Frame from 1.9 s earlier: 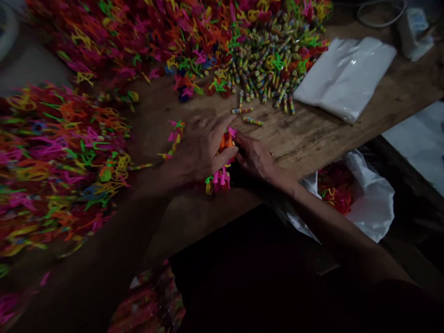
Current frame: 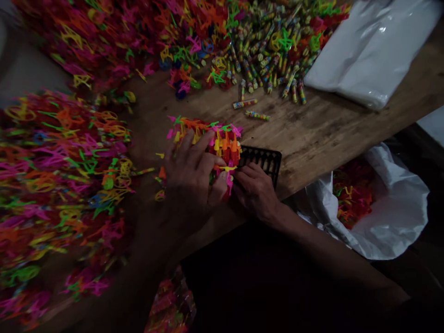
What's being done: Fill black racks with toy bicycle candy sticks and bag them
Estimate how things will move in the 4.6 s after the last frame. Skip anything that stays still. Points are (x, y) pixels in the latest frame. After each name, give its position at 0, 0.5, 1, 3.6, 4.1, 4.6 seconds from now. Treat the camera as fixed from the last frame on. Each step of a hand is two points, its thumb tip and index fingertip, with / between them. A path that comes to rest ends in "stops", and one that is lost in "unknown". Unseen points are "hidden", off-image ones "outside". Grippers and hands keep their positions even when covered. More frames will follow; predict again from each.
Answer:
black rack filled with toy bicycles: (222, 162) (213, 158) (211, 161) stops
orange and pink toy bicycle candy sticks: hidden hidden hidden hidden (213, 163) (192, 149)
left hand: (224, 171)/(223, 166) (252, 159)/(232, 113) (57, 270)/(60, 256) unknown
right hand: (229, 181)/(228, 184) (260, 164)/(252, 169) (146, 264)/(140, 269) (244, 186)/(237, 188) (240, 185)/(234, 178) (241, 186)/(235, 181)

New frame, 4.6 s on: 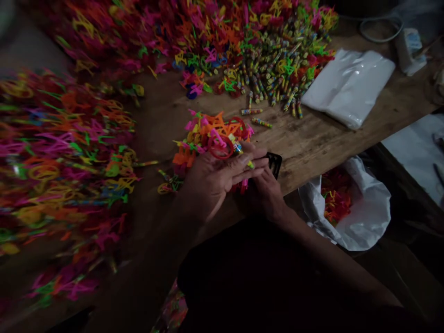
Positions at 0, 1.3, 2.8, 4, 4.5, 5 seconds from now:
orange and pink toy bicycle candy sticks: (228, 139) (277, 139) (257, 144) (251, 152) (253, 147) (258, 143)
left hand: (259, 153)/(255, 150) (285, 155)/(270, 131) (251, 154)/(262, 123) (263, 131)/(269, 122) (264, 122)/(271, 121) (251, 163)/(257, 158)
right hand: (247, 182)/(241, 177) (272, 160)/(272, 155) (257, 154)/(248, 147) (257, 167)/(251, 166) (237, 177)/(238, 180) (239, 175)/(238, 177)

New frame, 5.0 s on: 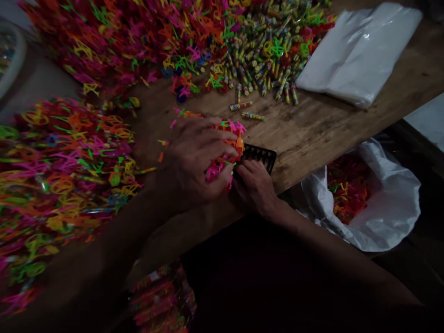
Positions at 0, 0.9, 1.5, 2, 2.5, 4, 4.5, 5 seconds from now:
pink toy bicycle candy stick with red wheels: hidden hidden hidden hidden hidden (174, 238) (262, 177) (249, 173)
left hand: (231, 163)/(238, 157) (224, 164)/(227, 167) (239, 158)/(240, 119) (245, 153)/(246, 116) (65, 293)/(47, 288) unknown
right hand: (230, 176)/(232, 177) (234, 177)/(234, 182) (251, 153)/(250, 148) unknown

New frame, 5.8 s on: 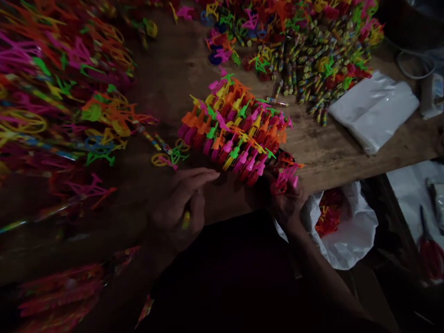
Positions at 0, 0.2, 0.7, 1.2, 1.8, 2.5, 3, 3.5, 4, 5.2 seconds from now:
pink toy bicycle candy stick with red wheels: (286, 175) (277, 174) (268, 174) (276, 178) (306, 172) (298, 173) (292, 174) (280, 168) stops
loose candy stick in a colourful wrapper: (185, 221) (188, 218) (244, 266) (255, 276) (268, 222) (257, 215) (258, 207) (257, 208) (254, 205) hidden
left hand: (200, 184)/(219, 177) (202, 183)/(221, 176) (252, 220)/(279, 212) (264, 236)/(285, 231) (249, 204)/(261, 178) (243, 201)/(246, 176) (242, 200)/(241, 172) (243, 199)/(248, 166) (238, 193)/(249, 166) (239, 177)/(245, 170)
right hand: (269, 177)/(266, 177) (265, 181)/(262, 178) (266, 182)/(260, 180) (266, 183)/(260, 175) (282, 168)/(274, 167) (279, 174)/(277, 171) (273, 176)/(272, 173) (270, 175)/(268, 168) stops

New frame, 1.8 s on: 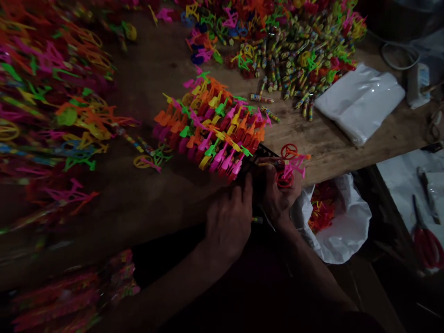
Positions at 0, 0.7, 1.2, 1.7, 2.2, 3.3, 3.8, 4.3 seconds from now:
pink toy bicycle candy stick with red wheels: (291, 166) (282, 168) (276, 169) (264, 165) stops
loose candy stick in a colourful wrapper: (255, 219) (246, 213) (247, 206) (246, 206) (242, 204) hidden hidden hidden
left hand: (236, 203)/(247, 175) (231, 200)/(234, 175) (230, 199)/(229, 171) (231, 198)/(234, 165) (225, 192)/(236, 165) (225, 176)/(233, 169) (223, 178)/(236, 164) unknown
right hand: (266, 165)/(260, 165) (263, 171)/(262, 167) (257, 173)/(257, 169) (254, 172)/(253, 165) stops

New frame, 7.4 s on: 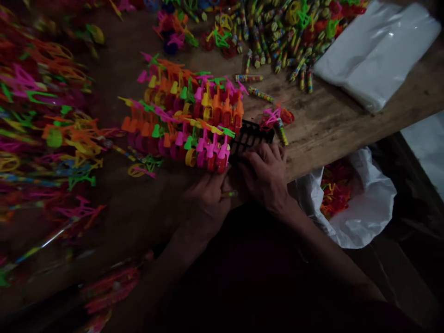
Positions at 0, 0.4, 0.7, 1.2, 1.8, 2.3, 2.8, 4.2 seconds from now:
black rack filled with toy bicycles: (196, 120) (199, 120) (202, 121) (202, 121) (200, 114) (199, 116) (199, 116) (205, 122)
pink toy bicycle candy stick with red wheels: (277, 118) (277, 118) (277, 118) (277, 118) (277, 118) (277, 118) (277, 118) (290, 121)
loose candy stick in a colourful wrapper: (230, 194) (225, 187) (230, 185) (232, 184) (233, 185) (233, 186) (234, 185) (237, 189)
left hand: (225, 182)/(229, 168) (216, 180)/(219, 176) (216, 181)/(223, 173) (216, 180)/(222, 175) (217, 178)/(223, 165) (218, 179)/(224, 163) (216, 178)/(224, 165) (224, 180)/(228, 174)
right hand: (241, 161)/(240, 161) (237, 158)/(235, 163) (235, 157)/(237, 159) (236, 155)/(238, 158) (231, 150)/(229, 155) (232, 150)/(228, 154) (230, 151)/(228, 161) (279, 138)/(278, 134)

